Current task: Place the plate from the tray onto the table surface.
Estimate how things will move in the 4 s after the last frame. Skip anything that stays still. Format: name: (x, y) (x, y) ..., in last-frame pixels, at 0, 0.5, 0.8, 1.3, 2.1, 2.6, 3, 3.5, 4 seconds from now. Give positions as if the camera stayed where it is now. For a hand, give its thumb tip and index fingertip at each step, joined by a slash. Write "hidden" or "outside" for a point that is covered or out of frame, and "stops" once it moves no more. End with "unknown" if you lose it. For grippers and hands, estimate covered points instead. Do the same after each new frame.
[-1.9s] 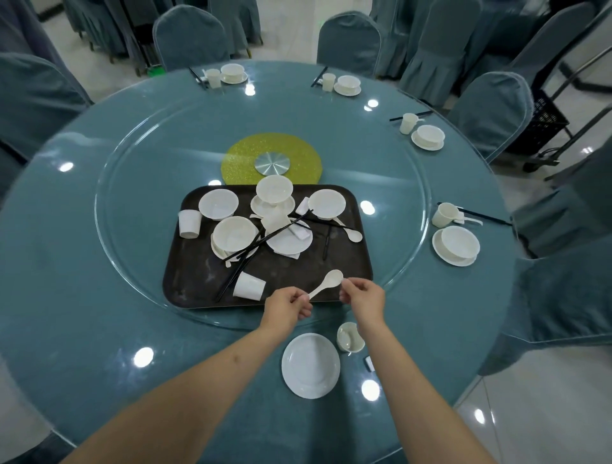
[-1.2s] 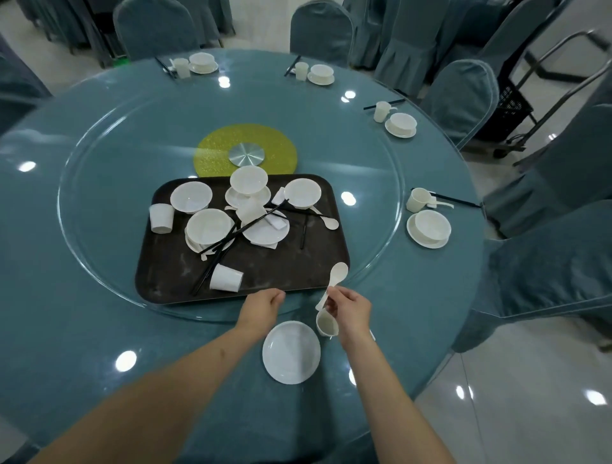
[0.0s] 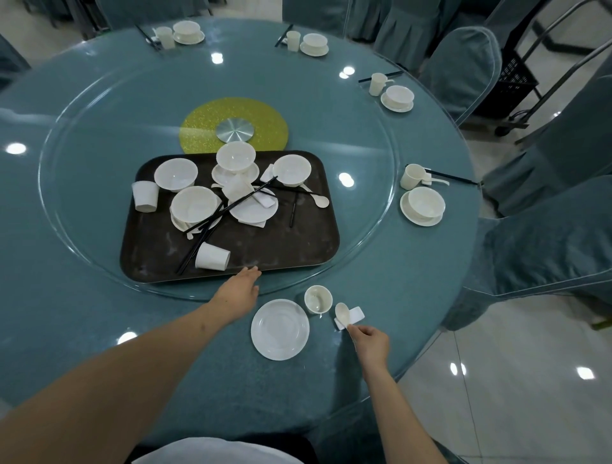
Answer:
left hand: (256, 282)/(258, 266) (255, 283)/(258, 267) (255, 283)/(257, 267) (254, 281)/(257, 265) (238, 249)/(239, 246) (180, 230)/(178, 236) (177, 230)/(179, 227) (180, 233)/(185, 229) (179, 234)/(185, 229)
right hand: (349, 327)/(347, 332) (349, 329)/(347, 333) (348, 329)/(346, 336) (358, 322)/(355, 326) (303, 244)/(302, 248) (244, 222)/(243, 223) (237, 207)/(236, 205) (230, 203)/(234, 201) (231, 205)/(234, 203)

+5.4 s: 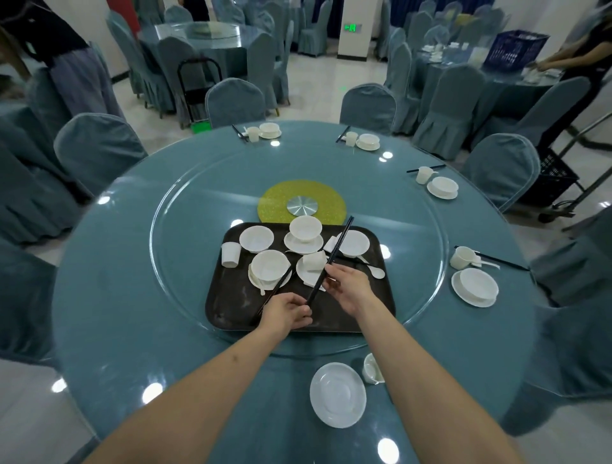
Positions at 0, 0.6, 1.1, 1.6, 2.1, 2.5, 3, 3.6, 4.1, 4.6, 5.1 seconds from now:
pair of black chopsticks: (330, 260) (347, 267) (385, 296) (420, 361) (424, 401) (423, 405) (421, 404) (422, 402) (419, 397) stops
left hand: (309, 310)/(306, 306) (331, 323)/(326, 315) (340, 335)/(342, 340) (324, 355)/(321, 350) (320, 356)/(317, 348) (317, 359)/(316, 348) (316, 359)/(317, 348) (316, 359)/(317, 348) (310, 354)/(316, 350) (298, 327)/(301, 321) (270, 294)/(270, 291)
right hand: (325, 268)/(326, 267) (342, 277)/(341, 275) (381, 301)/(378, 301) (419, 366)/(418, 368) (423, 403)/(424, 408) (423, 409)/(434, 415) (422, 409)/(426, 413) (420, 405)/(426, 409) (423, 376)/(424, 383) (372, 333)/(370, 338) (330, 298)/(327, 302)

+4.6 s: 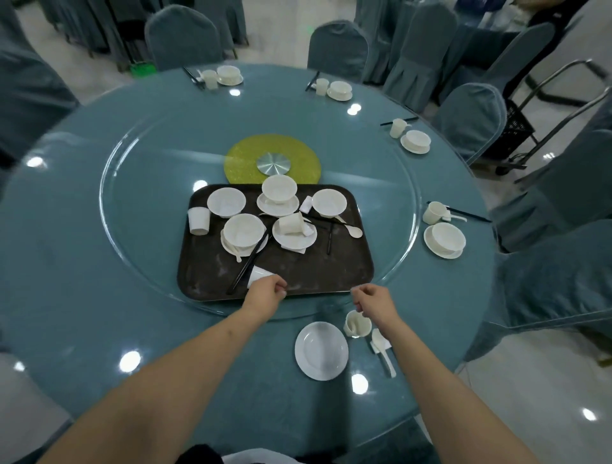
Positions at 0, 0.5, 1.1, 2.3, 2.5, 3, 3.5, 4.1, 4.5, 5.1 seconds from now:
white ceramic bowl: (244, 232) (244, 232) (244, 232) (253, 230) (264, 236) (302, 271) (322, 320) (325, 345) (322, 346) (322, 349)
left hand: (281, 293)/(283, 287) (249, 262)/(248, 258) (220, 240)/(220, 237) (226, 235)/(230, 228) (237, 241)/(242, 234) (270, 274)/(282, 266) (291, 321)/(304, 316) (298, 347)/(307, 341) (293, 349)/(297, 344) (293, 342)/(292, 328)
right hand: (355, 293)/(352, 298) (312, 261)/(309, 266) (271, 239)/(268, 242) (274, 233)/(274, 232) (287, 241)/(286, 238) (324, 281)/(324, 276) (343, 336)/(342, 330) (346, 359)/(343, 349) (343, 361)/(341, 351) (354, 353)/(354, 345)

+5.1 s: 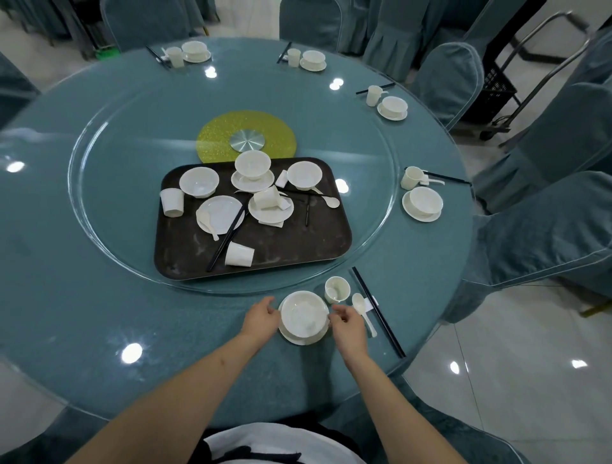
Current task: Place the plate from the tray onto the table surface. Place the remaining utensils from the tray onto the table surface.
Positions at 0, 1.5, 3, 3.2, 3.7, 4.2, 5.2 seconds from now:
left hand: (273, 311)/(272, 299) (111, 371)/(106, 306) unknown
right hand: (332, 316)/(331, 309) (263, 371)/(298, 304) unknown

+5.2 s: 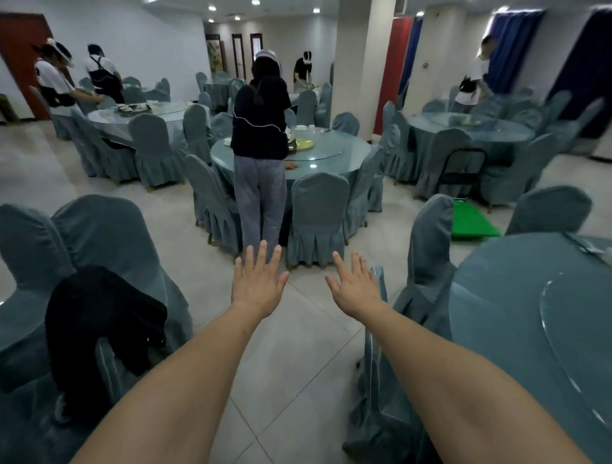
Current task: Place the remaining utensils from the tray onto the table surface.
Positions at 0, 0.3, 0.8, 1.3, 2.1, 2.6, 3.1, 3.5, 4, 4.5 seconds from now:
glass turntable with yellow center: (585, 335) (585, 335) (585, 335) (585, 335) (585, 335) (585, 335) (585, 335) outside stops
left hand: (285, 270)/(275, 244) (313, 234)/(308, 214) (416, 239)/(415, 219) (531, 282)/(536, 261) outside outside (603, 428)/outside (595, 414)/outside (603, 413)/outside (580, 390)/(595, 393)
right hand: (331, 274)/(339, 252) (356, 243)/(366, 227) (457, 265)/(475, 253) (595, 323)/outside outside outside outside outside outside outside

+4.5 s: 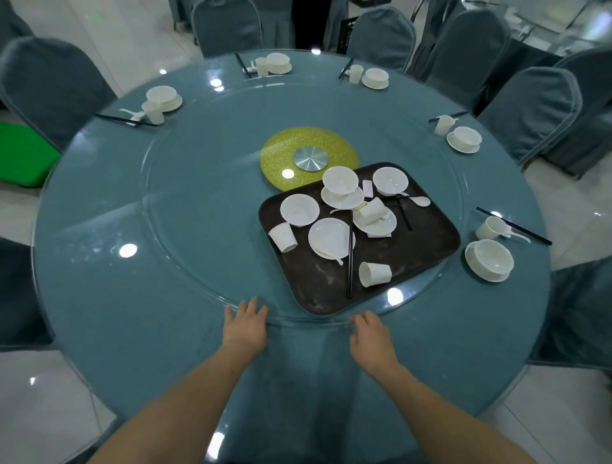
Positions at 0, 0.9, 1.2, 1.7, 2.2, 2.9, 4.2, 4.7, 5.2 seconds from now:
white plate with stacked bowl: (341, 188) (341, 188) (341, 188) (341, 188) (341, 188) (341, 188) (318, 187) (320, 191) (330, 219)
left hand: (258, 325)/(264, 304) (267, 355)/(277, 333) (269, 344)/(281, 317) (262, 337)/(271, 311) (272, 274)/(270, 274) (292, 195)/(293, 199) (296, 187)/(298, 186) (291, 189)/(299, 194) (305, 203)/(307, 223)
right hand: (357, 334)/(352, 320) (361, 335)/(359, 304) (353, 342)/(344, 309) (337, 341)/(332, 311) (338, 285)/(334, 286) (342, 188)/(339, 190) (338, 182)/(343, 182) (341, 189)/(349, 191) (352, 217)/(359, 223)

